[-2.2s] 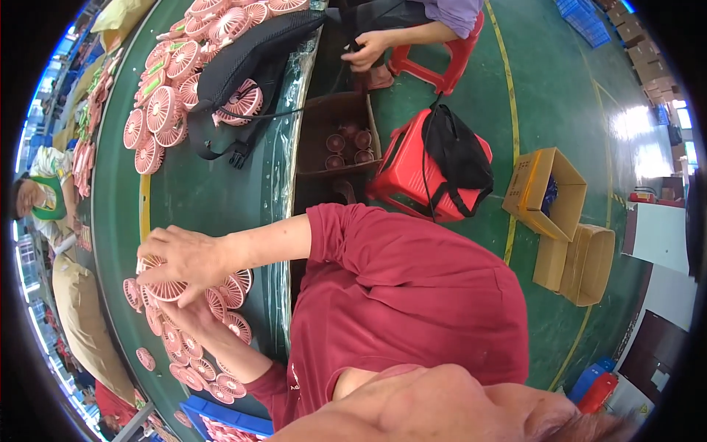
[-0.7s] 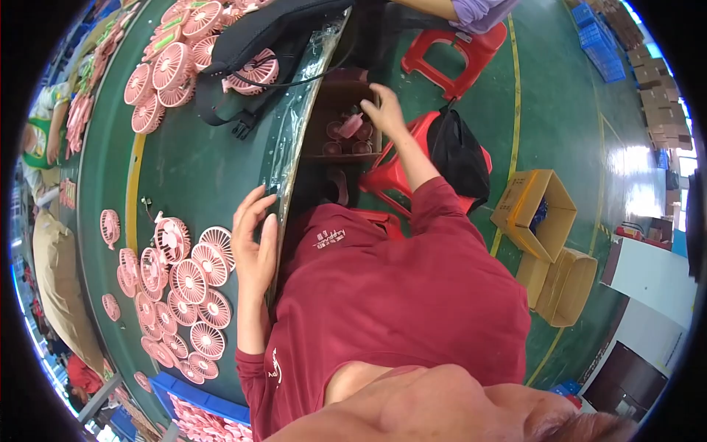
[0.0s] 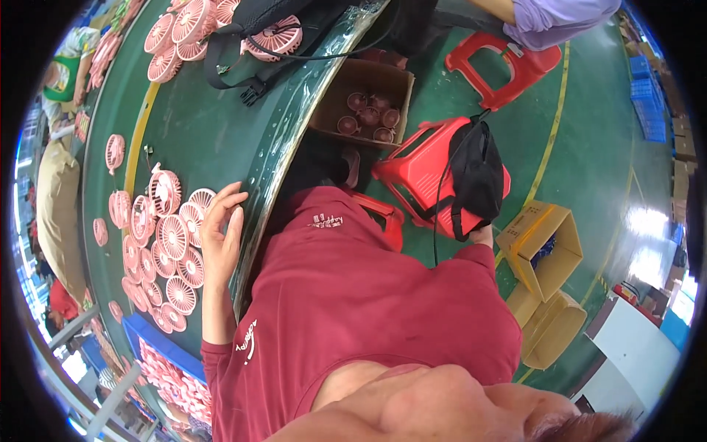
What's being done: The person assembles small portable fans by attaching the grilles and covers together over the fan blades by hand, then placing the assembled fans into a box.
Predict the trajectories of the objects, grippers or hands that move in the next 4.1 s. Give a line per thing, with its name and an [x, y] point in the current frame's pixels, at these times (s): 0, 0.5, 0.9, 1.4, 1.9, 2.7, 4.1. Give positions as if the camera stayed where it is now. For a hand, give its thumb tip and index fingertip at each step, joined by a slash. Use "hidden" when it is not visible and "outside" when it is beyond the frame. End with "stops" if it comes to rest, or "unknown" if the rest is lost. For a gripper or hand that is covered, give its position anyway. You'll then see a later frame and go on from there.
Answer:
red plastic stool: [429, 175] [430, 186] [447, 221] [447, 220] [447, 219] hidden hidden
black waist bag: [476, 171] [475, 185] [489, 241] [491, 240] [490, 239] hidden hidden
pink fan housing with blades: [115, 152] [115, 152] [115, 152] [115, 152] [115, 152] [115, 152] [102, 173]
left hand: [237, 210]/[242, 195] [260, 192]/[268, 176] [271, 191]/[282, 177] [249, 196]/[256, 182] [255, 197]/[263, 182] [193, 242]/[190, 227] [138, 289]/[131, 282]
right hand: [505, 196]/[498, 205] [503, 254]/[494, 259] [505, 289]/[496, 291] [513, 285]/[505, 287] [519, 304]/[511, 306] [249, 94]/[239, 85] [117, 177]/[104, 171]

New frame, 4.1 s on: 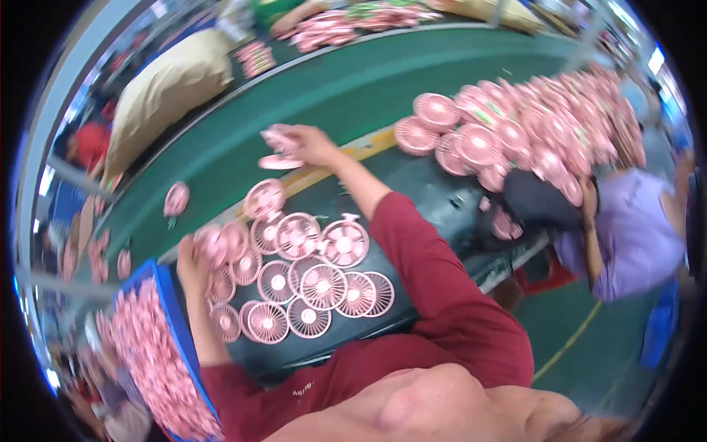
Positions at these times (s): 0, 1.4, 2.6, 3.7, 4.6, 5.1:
pink fan housing with blades: [282, 140] [295, 275] [273, 325] hidden hidden hidden
round pink fan grille: [279, 162] [394, 203] [289, 310] hidden hidden hidden
pink fan housing with blades: [177, 199] [177, 199] [177, 199] [177, 199] [265, 137] [263, 154]
round pink fan grille: [355, 294] [355, 294] [355, 294] [355, 294] [366, 296] [380, 269]
left hand: [198, 254]/[196, 240] [261, 262]/[283, 243] [271, 326]/[271, 284] [305, 275]/[306, 257] [257, 140]/[246, 129] [246, 151]/[241, 149]
right hand: [283, 158]/[275, 136] [388, 204]/[396, 179] [285, 334]/[272, 292] [498, 303]/[496, 296] [367, 318]/[362, 298] [372, 298]/[374, 258]

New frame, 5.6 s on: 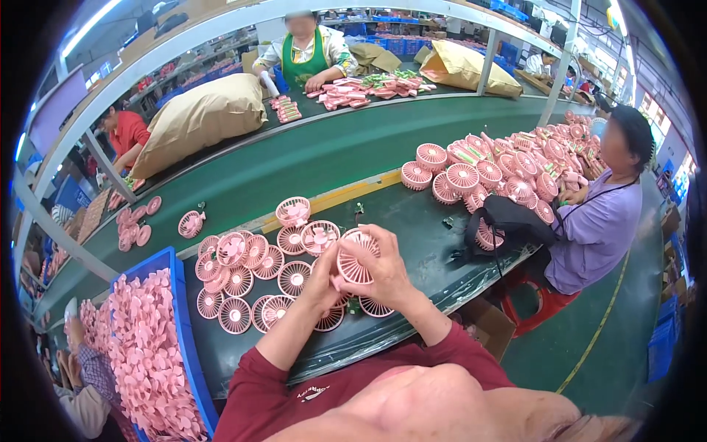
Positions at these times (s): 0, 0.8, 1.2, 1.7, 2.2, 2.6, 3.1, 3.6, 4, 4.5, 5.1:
pink fan housing with blades: [349, 261] [373, 283] [477, 284] [476, 346] hidden hidden hidden hidden hidden hidden hidden
round pink fan grille: [358, 257] [386, 281] [488, 283] hidden hidden hidden hidden hidden hidden hidden hidden
pink fan housing with blades: [358, 246] [358, 246] [358, 246] [358, 246] [364, 241] [355, 246] [369, 244] [365, 253] [383, 265] [520, 314] hidden
round pink fan grille: [378, 303] [378, 303] [378, 303] [378, 303] [372, 297] [395, 278] [385, 257] [374, 253] [394, 258] [523, 312] hidden
left hand: [331, 241]/[348, 238] [375, 287]/[374, 266] [391, 263]/[390, 239] [346, 240]/[341, 227] [348, 228]/[346, 223] [338, 231]/[338, 226] [363, 240]/[363, 227] [357, 247]/[362, 232] [393, 271]/[383, 248] [369, 252]/[369, 234] [283, 202]/[276, 192]
right hand: [342, 284]/[344, 241] [388, 294]/[385, 261] [486, 283]/[490, 264] [510, 313]/[514, 308] [367, 325]/[361, 294] [382, 300]/[392, 262] [369, 278]/[385, 241] [366, 271]/[375, 231] [403, 268]/[395, 242] [535, 314]/[524, 300] [503, 289]/[497, 282]

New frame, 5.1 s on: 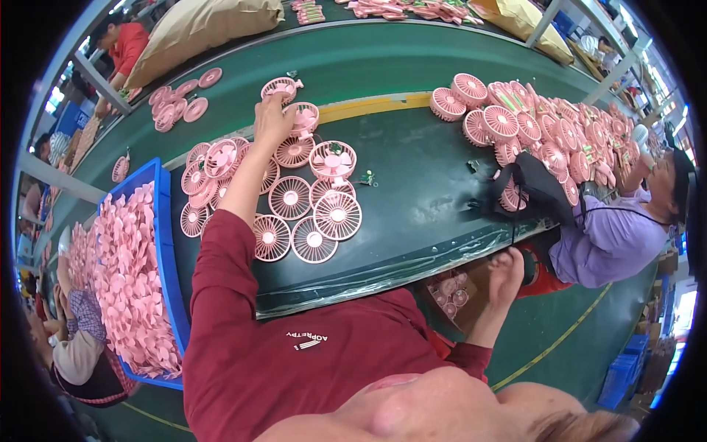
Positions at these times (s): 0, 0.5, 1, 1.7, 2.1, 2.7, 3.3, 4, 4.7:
pink fan housing with blades: [279, 91] [296, 90] [286, 87] [364, 203] [368, 214] [357, 222] [386, 228] [483, 296] hidden
round pink fan grille: [337, 215] [336, 214] [353, 203] [374, 207] [381, 218] [373, 227] [405, 225] [487, 297] hidden
left hand: [290, 106]/[283, 94] [290, 89]/[281, 78] [271, 82]/[269, 78] [350, 182]/[363, 173] [360, 197]/[366, 176] [362, 228]/[354, 193] [391, 229]/[391, 202] [410, 260]/[420, 253] [321, 106]/[325, 91]
right hand: [511, 258]/[507, 248] [331, 252]/[322, 219] [345, 224]/[352, 180] [355, 236]/[377, 172] [366, 255]/[387, 180] [379, 253]/[389, 176] [399, 239]/[405, 192] [494, 298]/[498, 296] [408, 208]/[406, 197]

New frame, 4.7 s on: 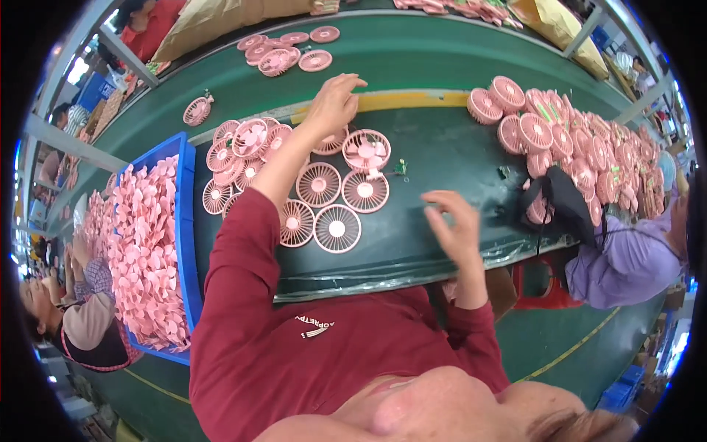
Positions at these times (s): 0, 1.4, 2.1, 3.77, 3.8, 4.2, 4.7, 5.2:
pink fan housing with blades: [198, 110] [198, 110] [198, 110] [198, 110] [198, 110] [198, 110] [198, 110] [280, 84]
round pink fan grille: hidden hidden hidden [402, 71] [402, 71] [402, 71] [395, 95] [388, 120]
round pink fan grille: hidden hidden hidden [384, 73] [384, 73] [398, 85] [389, 137] [389, 137]
round pink fan grille: hidden hidden hidden [428, 102] [428, 102] [421, 109] [444, 121] [445, 121]
left hand: [356, 97]/[362, 82] [261, 57]/[260, 54] [315, 64]/[318, 60] [393, 99]/[391, 89] [386, 86]/[383, 75] [399, 99]/[389, 85] [408, 158]/[410, 143] [290, 75]/[283, 64]
right hand: [435, 210]/[434, 199] [430, 167]/[427, 160] [431, 169]/[428, 161] [419, 73]/[426, 65] [417, 80]/[424, 71] [407, 94]/[410, 87] [413, 101]/[407, 96] [391, 137]/[382, 112]

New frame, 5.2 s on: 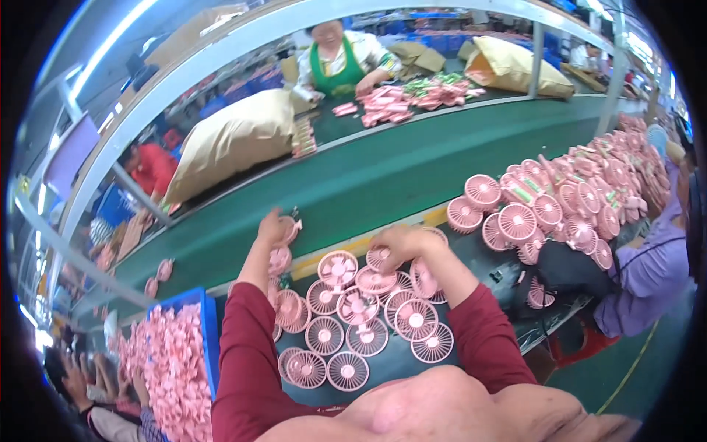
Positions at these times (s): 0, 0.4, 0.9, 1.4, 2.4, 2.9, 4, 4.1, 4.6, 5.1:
pink fan housing with blades: [285, 230] [302, 239] [306, 267] [339, 358] [523, 393] hidden hidden hidden hidden hidden
round pink fan grille: [381, 257] [390, 258] [328, 284] [351, 360] [525, 395] hidden hidden hidden hidden hidden
pink fan housing with blades: [338, 269] [338, 269] [338, 269] [338, 269] [338, 269] [338, 269] [309, 254] [298, 267] [371, 329] [363, 351]
round pink fan grille: [416, 319] [416, 319] [416, 319] [416, 319] [416, 319] [416, 319] [446, 308] [419, 315] [388, 335] [373, 352]
left hand: [293, 218]/[286, 207] [291, 230]/[287, 229] [287, 253]/[301, 244] [324, 342]/[337, 327] [380, 318]/[382, 304] [362, 296]/[374, 282] [297, 248]/[291, 238] [285, 266]/[284, 253] [345, 325]/[362, 311] [342, 336]/[365, 319]
right hand: [388, 271]/[377, 247] [390, 275]/[383, 244] [322, 307]/[315, 262] [339, 371]/[344, 329] [534, 382]/[544, 378] [442, 354]/[444, 329] [450, 318]/[450, 306] [425, 323]/[430, 304] [391, 339]/[393, 315] [363, 387]/[366, 331]

